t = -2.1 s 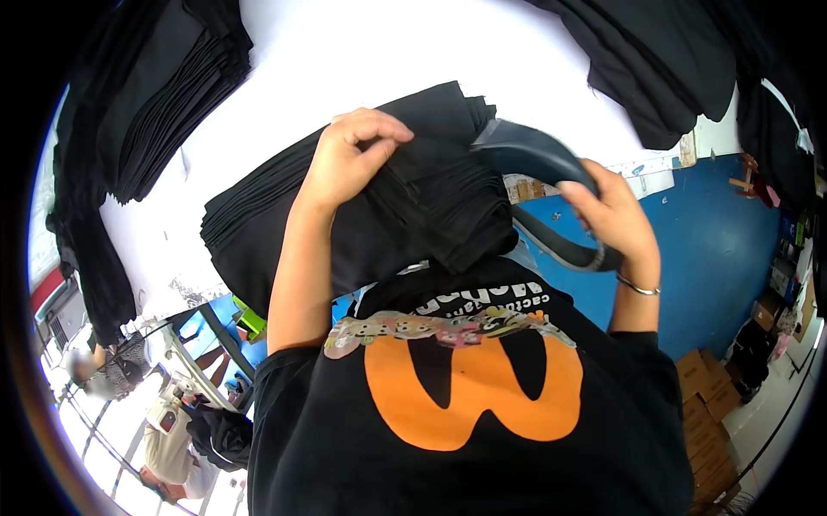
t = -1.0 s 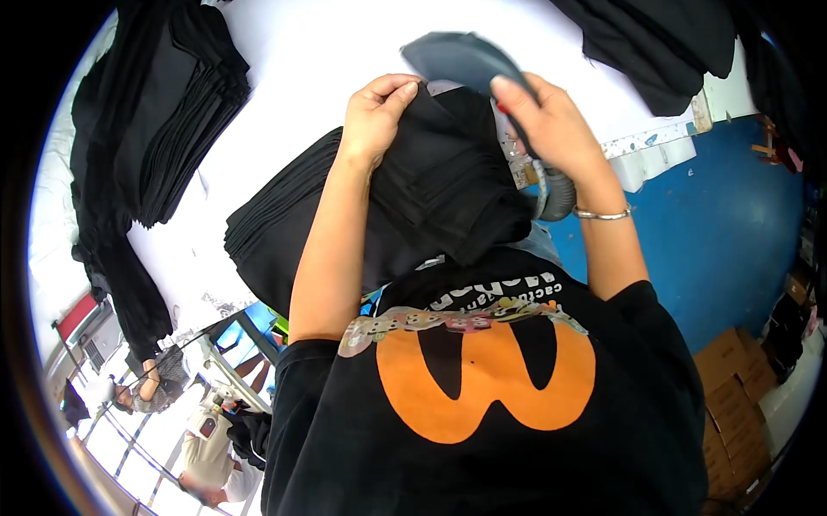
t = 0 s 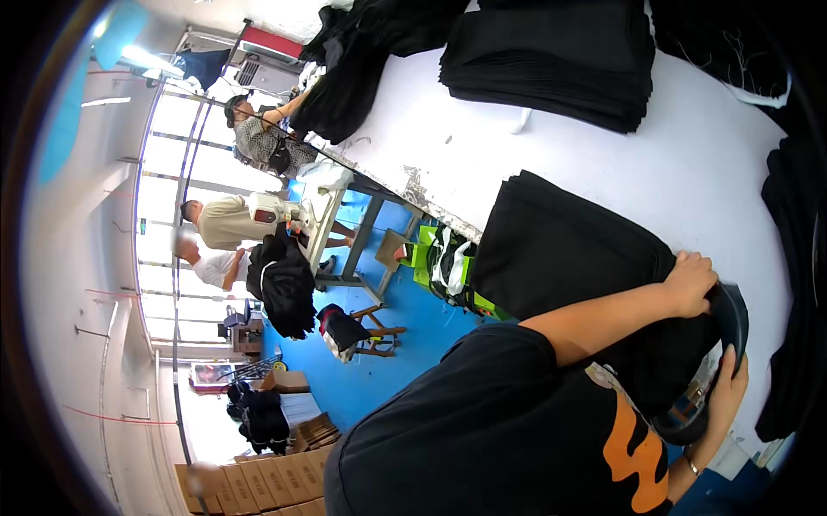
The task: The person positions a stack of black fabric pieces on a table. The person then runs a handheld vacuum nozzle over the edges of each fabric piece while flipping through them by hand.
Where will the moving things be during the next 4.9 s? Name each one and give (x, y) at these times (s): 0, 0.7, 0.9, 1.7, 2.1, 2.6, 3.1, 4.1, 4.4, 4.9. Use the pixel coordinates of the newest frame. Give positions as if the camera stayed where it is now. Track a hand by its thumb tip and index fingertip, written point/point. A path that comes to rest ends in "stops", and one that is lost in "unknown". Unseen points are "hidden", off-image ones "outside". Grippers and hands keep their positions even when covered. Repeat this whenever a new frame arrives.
dark blue-gray handheld vacuum nozzle: (733, 320) (737, 316) (742, 349) (718, 358) (730, 339) (727, 341) (725, 343) (728, 359) (732, 363) (750, 333)
stack of black fabric pieces: (588, 268) (608, 275) (642, 315) (608, 281) (596, 274) (593, 274) (596, 276) (647, 329) stops
left hand: (706, 310)/(708, 288) (705, 292)/(704, 289) (710, 293)/(715, 292) (707, 314)/(712, 301) (708, 312)/(711, 303) (703, 307)/(707, 299) (696, 322)/(690, 310) (710, 306)/(717, 298) (721, 306)/(723, 302) (718, 307)/(722, 303)
right hand: (730, 350)/(727, 351) (735, 342)/(729, 347) (738, 372)/(726, 376) (711, 384)/(706, 383) (723, 366)/(723, 365) (717, 368)/(718, 368) (718, 372)/(718, 378) (722, 381)/(712, 391) (732, 384)/(715, 393) (747, 355)/(729, 368)

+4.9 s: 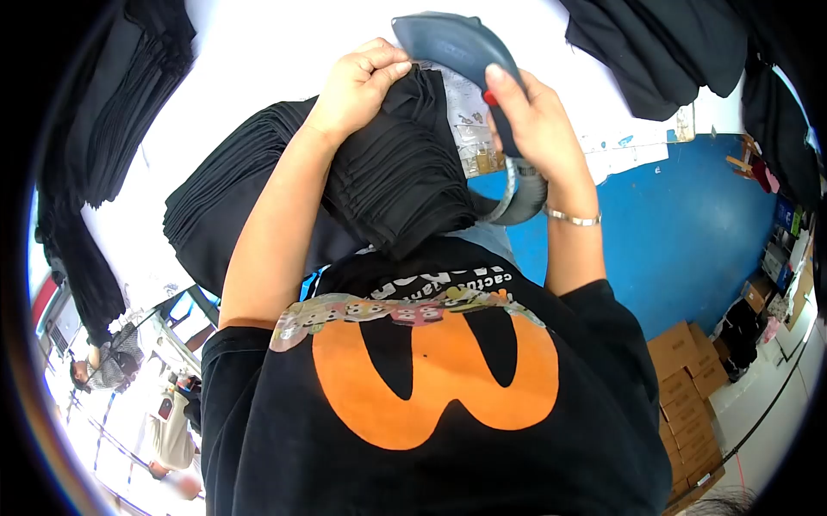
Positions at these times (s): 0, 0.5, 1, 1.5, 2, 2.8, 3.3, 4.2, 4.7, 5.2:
dark blue-gray handheld vacuum nozzle: (468, 48) (519, 68) (463, 90) (502, 58) (502, 109) (476, 82) (476, 91) (468, 90) (464, 75) (483, 125)
stack of black fabric pieces: (339, 183) (343, 190) (333, 202) (330, 197) (348, 204) (337, 198) (276, 177) (277, 200) (324, 202) (267, 200)
left hand: (406, 69)/(411, 60) (399, 86)/(390, 68) (367, 79)/(361, 70) (393, 82)/(389, 81) (413, 96)/(402, 71) (399, 105)/(396, 96) (400, 86)/(389, 69) (383, 86)/(403, 80) (393, 98)/(389, 90) (400, 104)/(390, 81)
right hand: (489, 75)/(492, 108) (522, 102)/(527, 123) (469, 126)/(503, 126) (501, 94)/(520, 109) (507, 145)/(524, 148) (484, 116)/(508, 127) (487, 130)/(511, 143) (505, 121)/(501, 124) (474, 114)/(493, 118) (496, 167)/(516, 160)

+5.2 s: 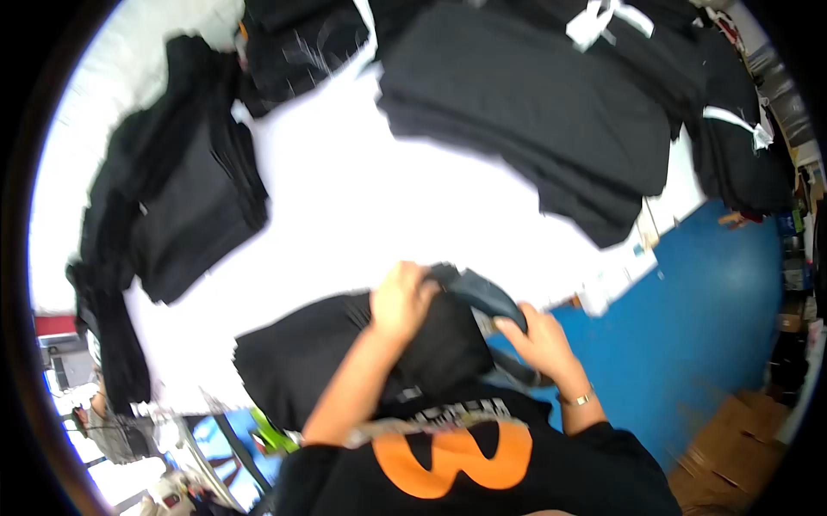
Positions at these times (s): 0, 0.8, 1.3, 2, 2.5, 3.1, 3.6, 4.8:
dark blue-gray handheld vacuum nozzle: (488, 295) (489, 289) (486, 279) (480, 278) (487, 295) (480, 270) (473, 288) (463, 283)
stack of black fabric pieces: (342, 348) (413, 352) (407, 355) (390, 358) (392, 355) (382, 361) (346, 353) (337, 358)
left hand: (433, 286)/(425, 271) (439, 284)/(435, 270) (438, 285)/(429, 273) (423, 282)/(431, 275) (425, 284)/(435, 280) (416, 276)/(419, 273) (426, 286)/(415, 271) (409, 320)/(413, 313)
right hand: (499, 322)/(514, 315) (499, 309)/(505, 310) (497, 301)/(501, 300) (494, 299)/(498, 298) (502, 311)/(503, 316) (489, 295)/(499, 293) (477, 312)/(503, 308) (468, 308)/(492, 303)

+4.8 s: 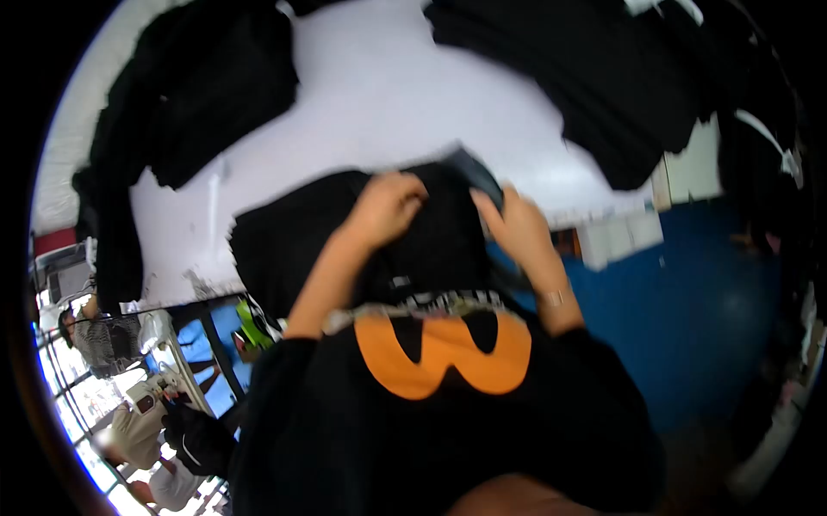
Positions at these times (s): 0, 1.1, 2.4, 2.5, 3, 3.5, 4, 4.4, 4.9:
dark blue-gray handheld vacuum nozzle: (477, 174) (491, 177) (477, 186) (489, 192) (477, 160) (479, 171) (485, 195) (484, 176) (486, 173)
stack of black fabric pieces: (336, 230) (354, 226) (342, 231) (347, 228) (382, 246) (345, 231) (354, 230) (352, 233) (352, 226)
left hand: (417, 203)/(422, 196) (444, 166)/(443, 163) (431, 172)/(439, 169) (434, 171)/(441, 167) (434, 165)/(432, 173) (426, 174)/(422, 168) (439, 183)/(427, 172) (443, 182)/(435, 173) (440, 168)/(433, 161)
right hand: (478, 197)/(501, 203) (505, 195)/(507, 212) (492, 205)/(495, 215) (502, 217)/(505, 228) (488, 181)/(498, 186) (485, 189)/(500, 203) (483, 216)/(509, 222) (484, 200)/(506, 207) (489, 190)/(506, 203)

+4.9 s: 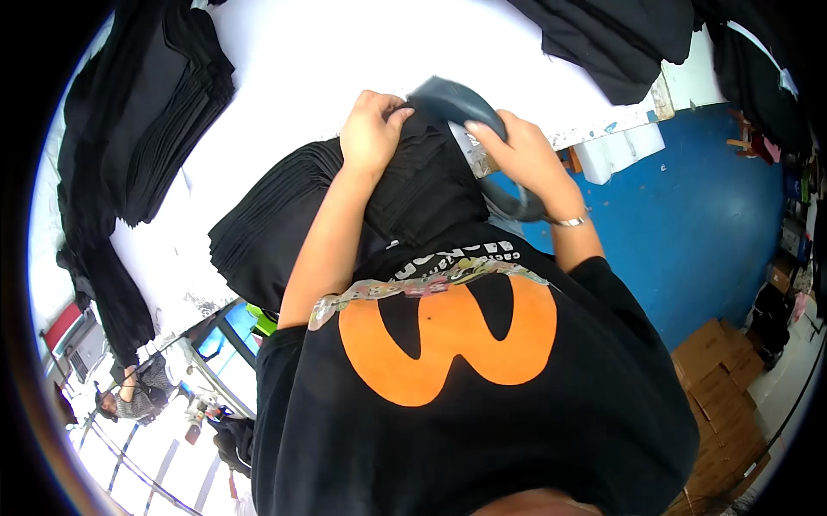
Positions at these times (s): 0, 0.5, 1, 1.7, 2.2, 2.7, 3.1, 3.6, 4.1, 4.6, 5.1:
dark blue-gray handheld vacuum nozzle: (464, 104) (472, 111) (463, 84) (450, 106) (459, 113) (464, 120) (453, 113) (432, 105) (455, 131) (428, 103) (453, 137)
stack of black fabric pieces: (326, 200) (367, 195) (365, 195) (375, 208) (374, 211) (324, 204) (321, 205) (320, 207) (310, 212) stops
left hand: (408, 110)/(399, 104) (407, 102)/(411, 97) (403, 100)/(406, 99) (400, 122)/(391, 109) (404, 122)/(391, 117) (402, 118)/(393, 113) (403, 125)/(401, 120) (396, 131)/(385, 119) (380, 133)/(381, 121) (380, 122)/(376, 118) (383, 129)/(378, 122)
right hand: (471, 124)/(495, 134) (490, 126)/(496, 150) (475, 106)/(484, 125) (460, 128)/(479, 131) (473, 138)/(494, 140) (486, 135)/(495, 149) (471, 131)/(489, 141) (440, 130)/(477, 130) (457, 154)/(490, 151) (435, 127)/(470, 127) (456, 157)/(490, 152)

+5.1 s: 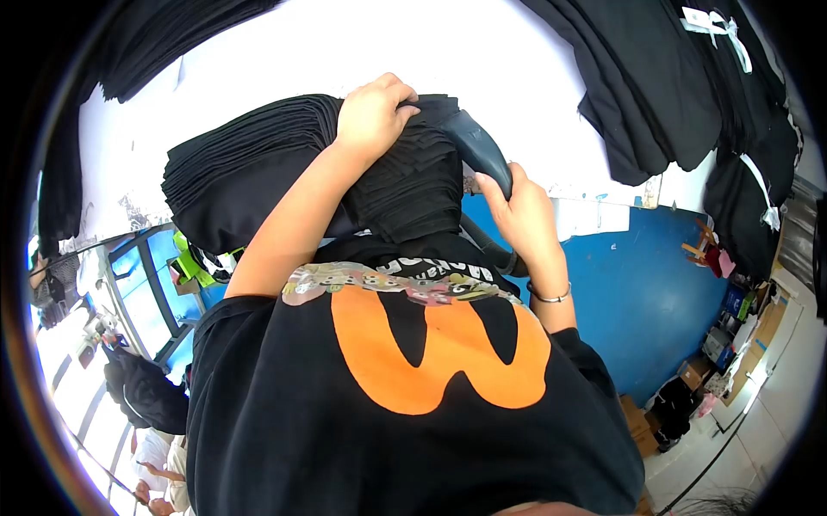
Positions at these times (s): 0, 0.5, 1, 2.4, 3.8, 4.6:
dark blue-gray handheld vacuum nozzle: (479, 147) (477, 121) (528, 116) (541, 123) (553, 145) (523, 141)
stack of black fabric pieces: (304, 161) (309, 159) (328, 112) (388, 144) (412, 139) (382, 149)
left hand: (412, 108)/(411, 99) (409, 96)/(420, 93) (455, 66)/(470, 62) (474, 106)/(472, 96) (463, 116)/(459, 116) (460, 113)/(459, 97)
right hand: (477, 167)/(502, 176) (488, 154)/(500, 165) (526, 144)/(529, 147) (538, 147)/(536, 158) (557, 167)/(544, 178) (526, 163)/(525, 178)

